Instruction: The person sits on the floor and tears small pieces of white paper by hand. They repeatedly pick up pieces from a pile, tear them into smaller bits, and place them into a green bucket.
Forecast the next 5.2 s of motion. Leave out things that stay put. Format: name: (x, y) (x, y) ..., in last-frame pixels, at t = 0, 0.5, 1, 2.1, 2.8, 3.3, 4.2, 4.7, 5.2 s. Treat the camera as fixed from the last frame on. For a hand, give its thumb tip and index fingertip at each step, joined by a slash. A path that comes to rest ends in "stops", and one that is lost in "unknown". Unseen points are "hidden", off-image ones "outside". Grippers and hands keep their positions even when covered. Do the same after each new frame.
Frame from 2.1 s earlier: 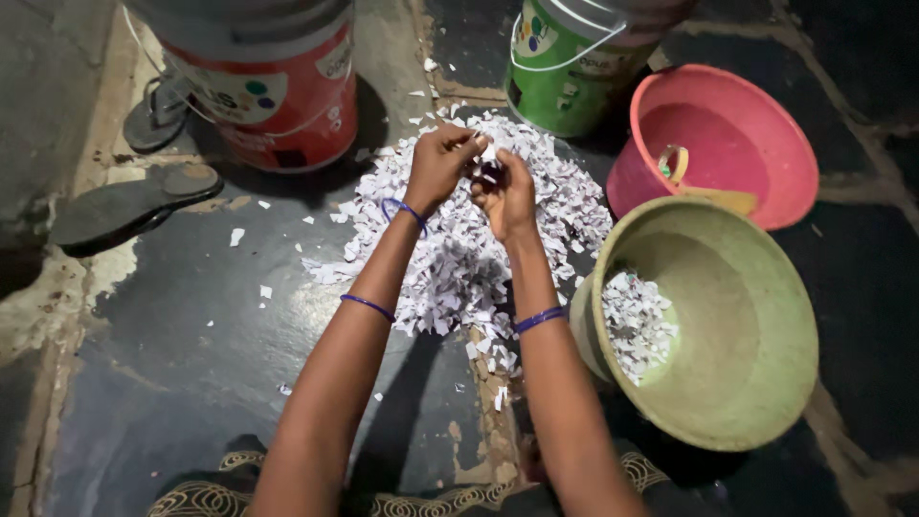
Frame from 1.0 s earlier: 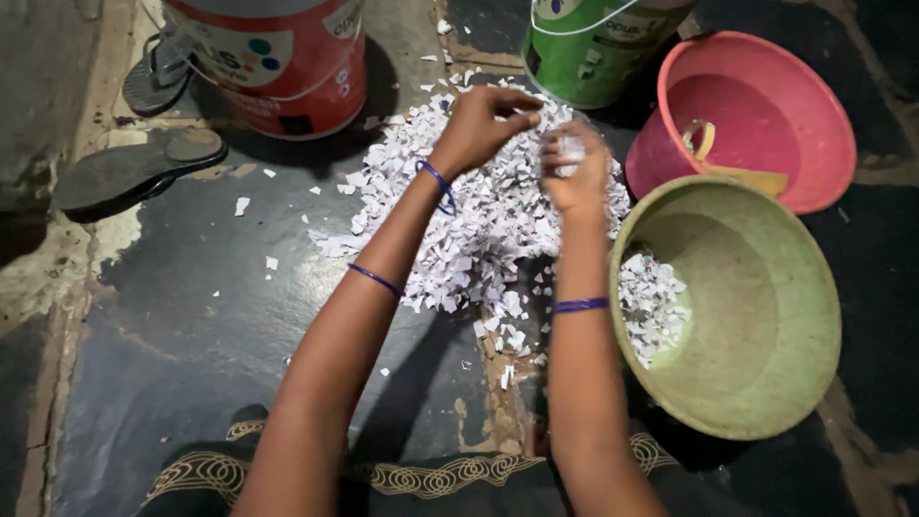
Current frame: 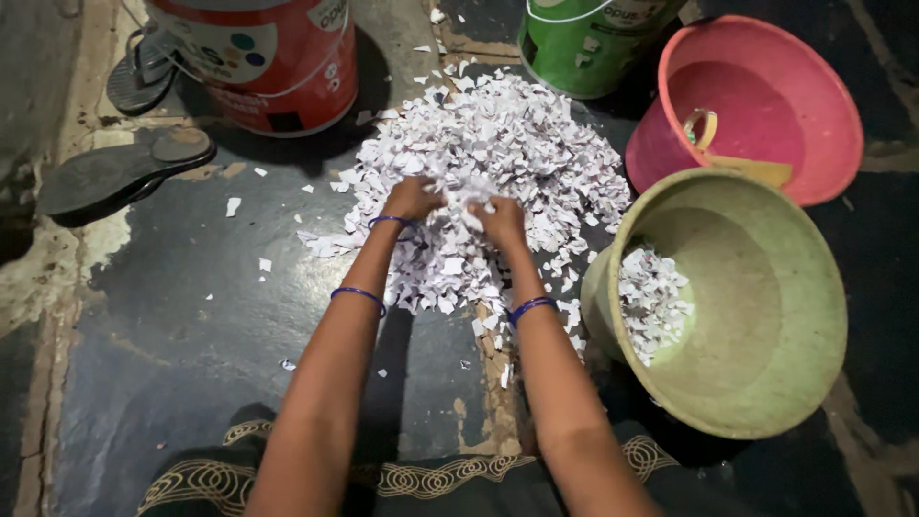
handful of white paper scraps: (459, 198) (475, 160) (470, 145) (461, 127) (483, 127) (497, 125) (509, 127) (671, 162) hidden
left hand: (445, 202)/(433, 183) (470, 157)/(470, 151) (434, 136)/(430, 146) (449, 124)/(454, 124) (467, 123)/(474, 112) (486, 121)/(489, 119) (497, 130)/(501, 107) (518, 142)/(511, 119) (436, 242)/(422, 188)
right hand: (471, 209)/(483, 209) (475, 173)/(474, 167) (477, 135)/(473, 135) (465, 113)/(474, 112) (490, 116)/(484, 111) (512, 102)/(514, 103) (530, 120)/(523, 124) (696, 127)/(675, 145) (556, 171)/(565, 180)

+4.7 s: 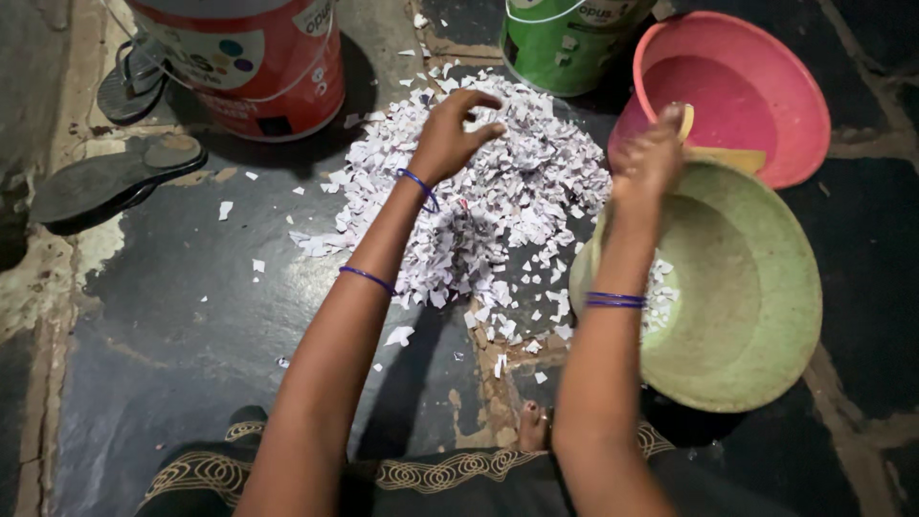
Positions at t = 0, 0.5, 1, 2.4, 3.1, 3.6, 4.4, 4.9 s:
pile of torn white paper: (471, 191) (471, 191) (471, 191) (471, 191) (471, 191) (471, 191) (471, 191) (463, 224)
handful of white paper scraps: hidden hidden (460, 201) (461, 137) (473, 130) (479, 135) hidden hidden
left hand: (501, 133)/(494, 111) (427, 236)/(411, 185) (431, 214)/(416, 188) (443, 129)/(443, 131) (457, 138)/(455, 142) (472, 127)/(470, 113) (427, 188)/(413, 169) (385, 215)/(350, 190)
right hand: (671, 114)/(652, 133) (541, 164)/(550, 172) (487, 188)/(502, 183) (470, 141)/(468, 138) (471, 128)/(474, 133) (497, 135)/(486, 135) (626, 137)/(636, 145) (575, 164)/(609, 191)

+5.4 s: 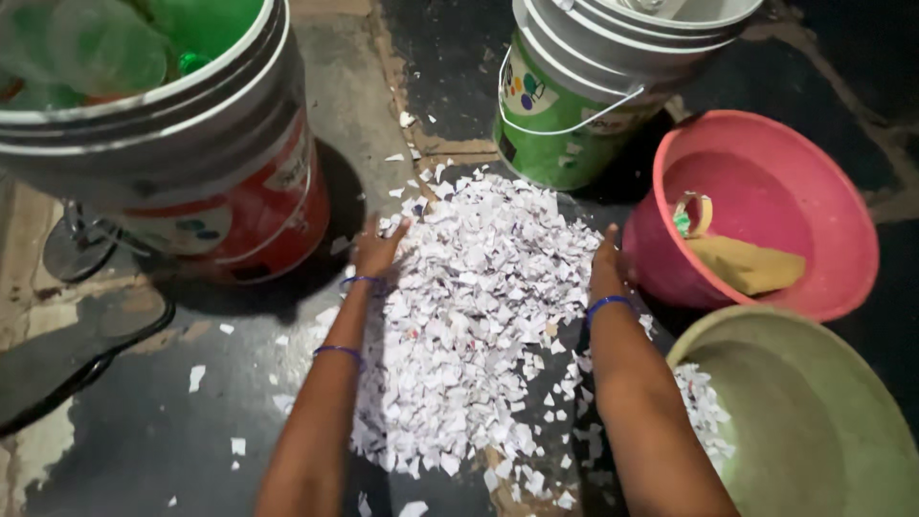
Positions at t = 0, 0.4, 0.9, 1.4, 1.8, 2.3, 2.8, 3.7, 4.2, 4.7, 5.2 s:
pile of torn white paper: (471, 309) (458, 314) (439, 216) stops
handful of white paper scraps: hidden (487, 240) (469, 187) (461, 161) (468, 156) (451, 144) (466, 134) (474, 119) (477, 128) (500, 161) (566, 143)
left hand: (410, 227)/(376, 214) (484, 255)/(466, 233) (438, 187)/(430, 171) (445, 152)/(445, 130) (465, 155)/(461, 143) (441, 134)/(440, 134) (449, 121)/(451, 135) (456, 110)/(465, 124) (467, 123)/(466, 122) (480, 120)/(482, 109) (530, 152)/(542, 132)
right hand: (608, 221)/(623, 261) (505, 229)/(505, 237) (492, 204)/(492, 206) (478, 177)/(475, 154) (472, 159)/(476, 152) (477, 136)/(471, 129) (465, 136)/(469, 124) (484, 119)/(487, 113) (479, 124)/(480, 123) (501, 143)/(497, 146) (590, 115)/(579, 128)

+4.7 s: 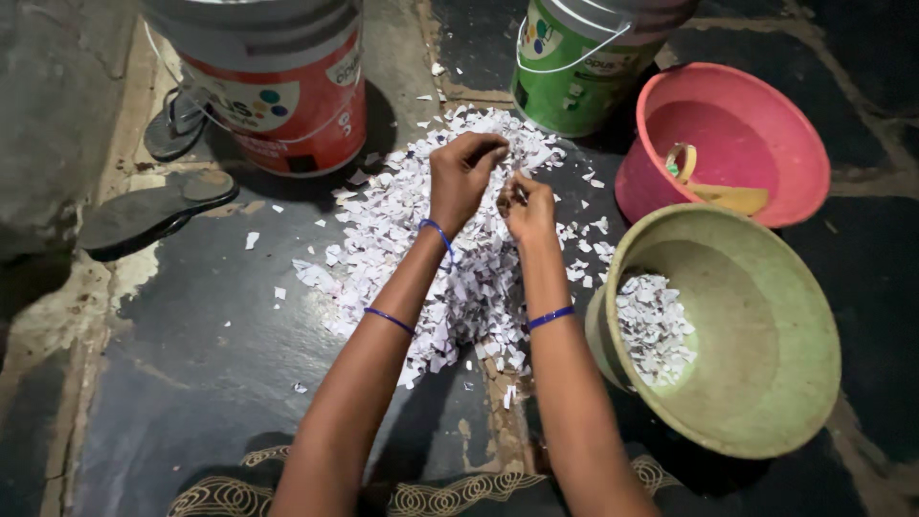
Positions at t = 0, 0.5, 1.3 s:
handful of white paper scraps: (514, 187) (580, 172) hidden
left hand: (498, 151)/(500, 140) (546, 183)/(559, 164) (443, 226)/(439, 210)
right hand: (516, 169)/(512, 172) (606, 146)/(594, 158) (522, 226)/(545, 229)

